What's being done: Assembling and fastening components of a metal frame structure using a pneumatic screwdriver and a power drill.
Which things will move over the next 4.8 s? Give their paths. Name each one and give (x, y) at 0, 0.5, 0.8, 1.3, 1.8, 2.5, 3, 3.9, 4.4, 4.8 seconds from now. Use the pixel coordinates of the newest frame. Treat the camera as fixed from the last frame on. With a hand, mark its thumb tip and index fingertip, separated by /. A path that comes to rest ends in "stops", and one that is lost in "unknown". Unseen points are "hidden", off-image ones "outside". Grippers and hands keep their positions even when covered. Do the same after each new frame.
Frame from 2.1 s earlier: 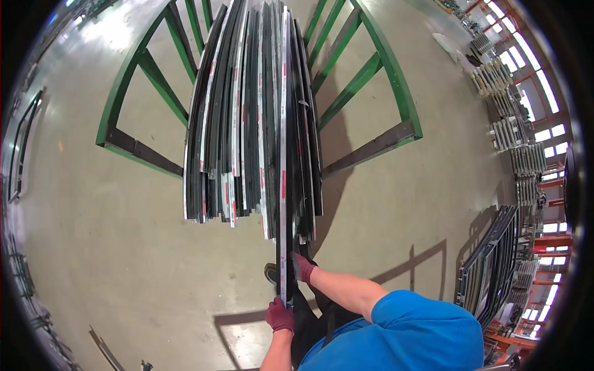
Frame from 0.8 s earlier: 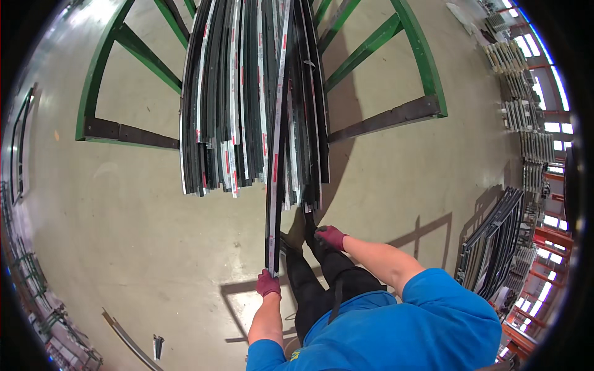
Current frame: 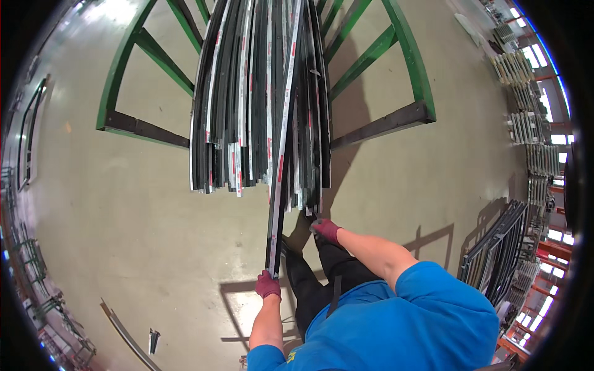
long black and silver metal profile: (285, 130) (300, 132) (299, 183) (327, 241) (351, 288) (363, 305) (355, 191) (361, 186) (352, 235) (310, 351)
left hand: (276, 279)/(266, 274) (295, 295)/(283, 298) (285, 314)/(283, 310) (294, 340)/(295, 327) outside outside/(340, 367) (342, 342)/(322, 340) (345, 347)/(334, 351) (363, 340)/(345, 344) (381, 333)/(371, 341)
right hand: (309, 227)/(309, 229) (298, 182)/(282, 196) (289, 201)/(285, 196) (292, 181)/(288, 178) (339, 192)/(318, 187) (356, 238)/(327, 235) (331, 175)/(307, 188) (309, 144)/(292, 161) (321, 210)/(309, 232) (297, 330)/(301, 338)

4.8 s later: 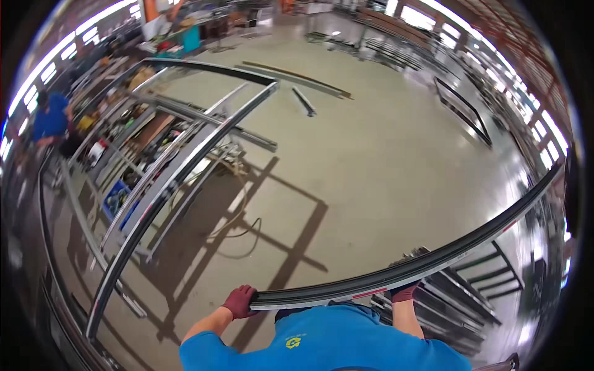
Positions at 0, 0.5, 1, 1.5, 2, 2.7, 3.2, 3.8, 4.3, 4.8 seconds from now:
long black and silver metal profile: (422, 266) (346, 192) (233, 166) (182, 185) (174, 175) (203, 225) (201, 224) (207, 231) (193, 210) (173, 175)
left hand: (258, 311)/(255, 296) (250, 356)/(236, 348) (288, 370)/(273, 370) (304, 338)/(298, 344) (247, 273)/(245, 290) (244, 294)/(248, 296) (237, 268)/(228, 270) (247, 267)/(236, 271) (246, 267)/(238, 270) (237, 259)/(224, 266)
right hand: (418, 267)/(407, 264) (330, 215)/(316, 222) (240, 213)/(235, 227) (194, 206)/(193, 219) (214, 243)/(214, 258) (217, 238)/(214, 253) (243, 270)/(245, 278) (257, 262)/(256, 259) (244, 257)/(243, 254) (290, 243)/(298, 240)

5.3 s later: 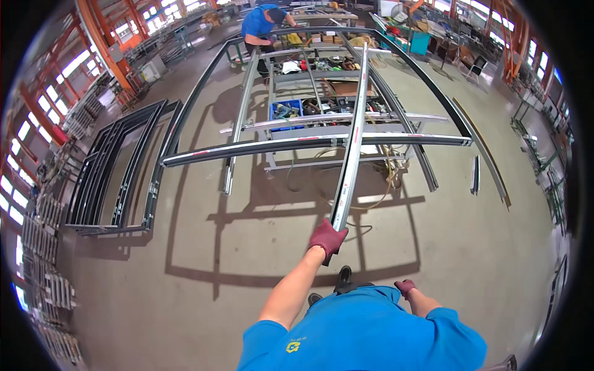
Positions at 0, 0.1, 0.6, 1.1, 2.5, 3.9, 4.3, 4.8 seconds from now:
long black and silver metal profile: (356, 130) (350, 130) (355, 134) (355, 124) (356, 124) (333, 122) (313, 124) (285, 103)
left hand: (347, 230)/(328, 226) (345, 231)/(327, 227) (344, 230)/(332, 223) (340, 234)/(328, 226) (333, 238)/(318, 228) (297, 259)/(279, 246) (284, 276)/(272, 266) (283, 230)/(266, 224)
right hand: (395, 284)/(399, 289) (393, 276)/(397, 281) (375, 182)/(373, 183) (345, 148)/(342, 158) (337, 155)/(338, 159) (314, 173)/(315, 179) (293, 185)/(295, 191) (277, 154)/(279, 160)

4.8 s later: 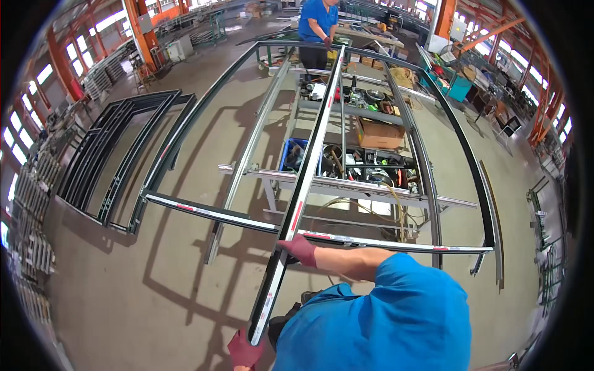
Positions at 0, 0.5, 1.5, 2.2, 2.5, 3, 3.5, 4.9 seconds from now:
long black and silver metal profile: (306, 176) (292, 157) (280, 170) (271, 182) (269, 179) (273, 159) (285, 152) (283, 126)
left hand: (263, 339)/(247, 326) (259, 278)/(243, 265) (276, 193)/(264, 186) (268, 211)/(261, 203) (264, 213)/(258, 206) (260, 213)/(255, 209) (258, 213)/(250, 201) (371, 198)/(378, 190)
right hand: (278, 245)/(279, 249) (274, 184)/(275, 192) (288, 245)/(297, 235) (287, 246)/(296, 236) (288, 247)/(295, 236) (285, 247)/(293, 237) (289, 241)/(295, 227) (344, 286)/(342, 290)

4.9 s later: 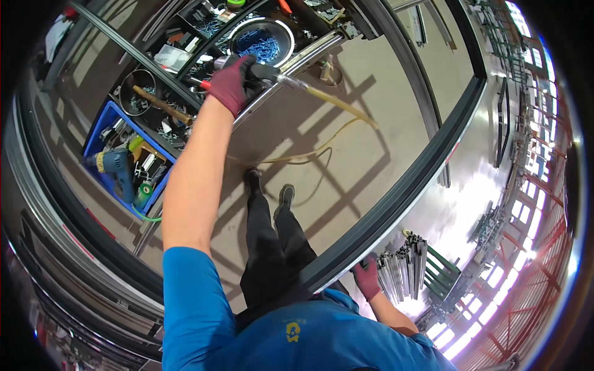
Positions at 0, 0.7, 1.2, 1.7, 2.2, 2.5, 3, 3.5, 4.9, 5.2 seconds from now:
pneumatic screwdriver with air hose: (255, 70) (312, 198) (331, 220) (325, 227) (351, 253) (373, 276) (333, 343) (301, 360) (284, 356) (296, 340)
blue screw: hidden hidden hidden hidden hidden (330, 277) (304, 361) outside (255, 363) (263, 340)
blue screw: hidden hidden hidden hidden hidden (318, 277) (292, 368) outside (246, 365) hidden
left hand: (265, 90)/(261, 62) (320, 209)/(303, 196) (238, 57)/(241, 46) (239, 46)/(235, 45) (275, 85)/(281, 88) (321, 287)/(324, 270) (294, 367)/(301, 362) outside (254, 366)/(247, 359) (230, 356)/(223, 350)
right hand: (352, 262)/(351, 259) (308, 222)/(320, 198) (330, 243)/(334, 232) (331, 249)/(329, 243) (349, 269)/(355, 257) (367, 297)/(370, 281) (342, 351)/(337, 338) (312, 365)/(306, 356) (291, 362)/(293, 353) (303, 348)/(304, 337)

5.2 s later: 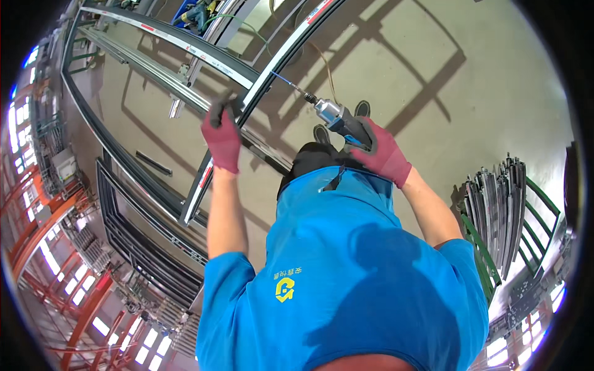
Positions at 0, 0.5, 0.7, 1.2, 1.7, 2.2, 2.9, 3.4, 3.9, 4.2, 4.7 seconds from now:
pneumatic screwdriver with air hose: (339, 120) (325, 134) (318, 132) (311, 134) (310, 132) (306, 127) (303, 122) (300, 124) (300, 126) (299, 120) (295, 120)
blue screw: (279, 77) (276, 95) (273, 94) (270, 96) (269, 95) (266, 93) hidden hidden hidden hidden hidden
left hand: (230, 103)/(224, 87) (268, 70)/(254, 67) (265, 67)/(252, 66) (261, 65)/(251, 62) (258, 65)/(252, 61) (258, 66)/(251, 61) (261, 66)/(250, 64) (263, 67)/(251, 64) (264, 67)/(253, 65) (267, 68)/(251, 67) (263, 64)/(251, 63)
right hand: (352, 151)/(354, 121) (336, 160)/(342, 137) (327, 159)/(334, 135) (318, 157)/(328, 137) (317, 156)/(327, 134) (312, 151)/(323, 127) (308, 143)/(322, 120) (302, 148)/(318, 126) (303, 148)/(310, 135) (303, 142)/(316, 120) (299, 148)/(312, 121)

